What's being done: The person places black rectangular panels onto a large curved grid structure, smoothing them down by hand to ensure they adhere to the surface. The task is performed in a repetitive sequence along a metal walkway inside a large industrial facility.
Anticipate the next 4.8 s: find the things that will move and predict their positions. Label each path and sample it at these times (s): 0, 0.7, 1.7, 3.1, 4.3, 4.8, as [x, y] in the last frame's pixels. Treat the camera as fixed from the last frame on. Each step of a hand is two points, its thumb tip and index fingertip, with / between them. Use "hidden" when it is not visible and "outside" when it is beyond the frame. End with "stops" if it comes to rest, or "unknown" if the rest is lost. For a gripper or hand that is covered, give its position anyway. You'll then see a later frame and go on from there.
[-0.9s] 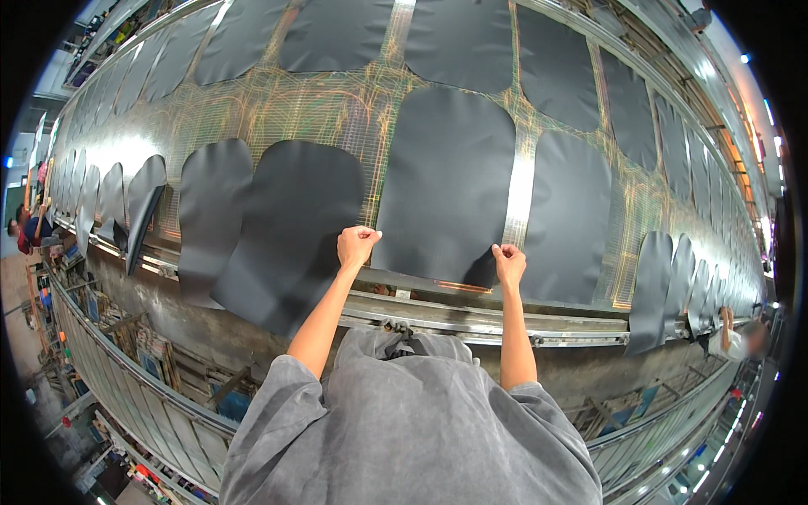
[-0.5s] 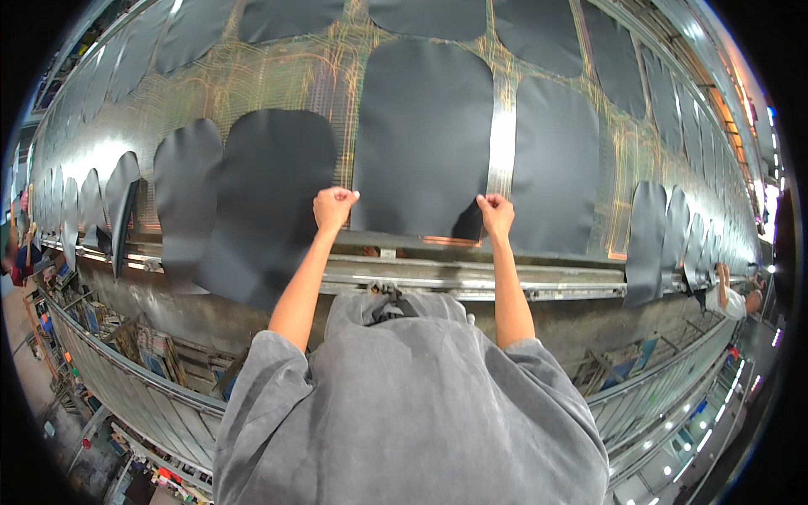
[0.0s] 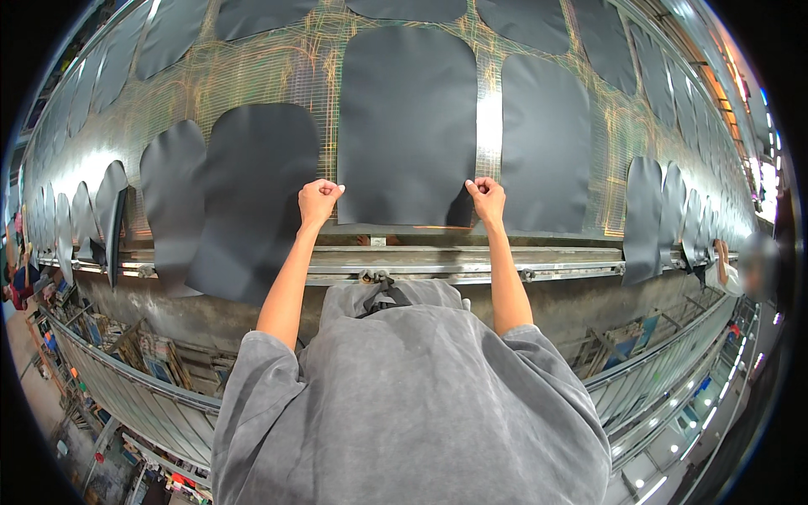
left hand: [343, 188]/[337, 189] [344, 191]/[337, 192] [345, 189]/[337, 193] [415, 71]/[417, 49] [349, 223]/[344, 209] [217, 260]/[205, 260]
right hand: [468, 182]/[475, 187] [468, 184]/[475, 189] [469, 182]/[476, 188] [418, 82]/[424, 57] [404, 242]/[403, 216] [314, 255]/[329, 249]

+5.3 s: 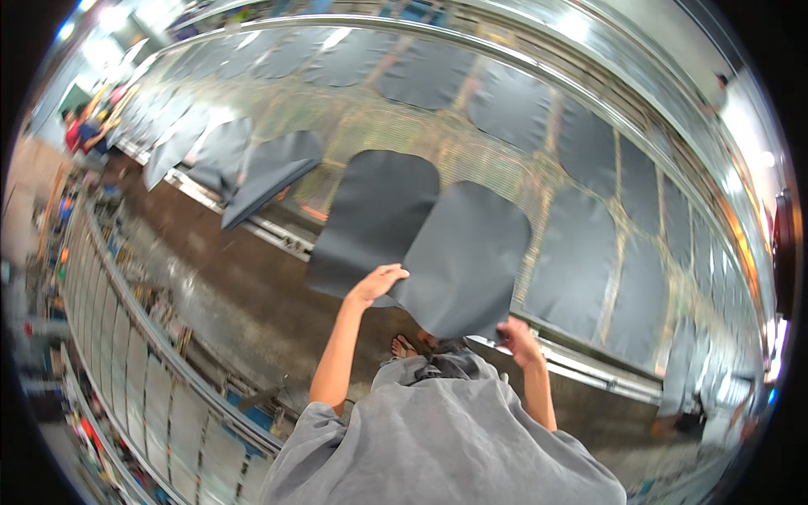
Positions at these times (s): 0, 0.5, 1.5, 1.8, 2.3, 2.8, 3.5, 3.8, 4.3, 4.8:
black rounded panel: [465, 260] [538, 151] [481, 214] [483, 212] [488, 209] [479, 217] stops
black rounded panel: [371, 221] [371, 221] [372, 234] [356, 228] [340, 225] stops
left hand: [407, 271]/[406, 269] [492, 73]/[496, 78] [331, 237]/[316, 235] [306, 222]/[295, 218] [408, 219]/[404, 237] [418, 243]/[412, 248] [413, 245]/[405, 246] stops
right hand: [506, 324]/[503, 321] [642, 181]/[637, 175] [510, 284]/[512, 284] [514, 283]/[515, 283] [521, 275]/[521, 274] [507, 289]/[508, 292] stops

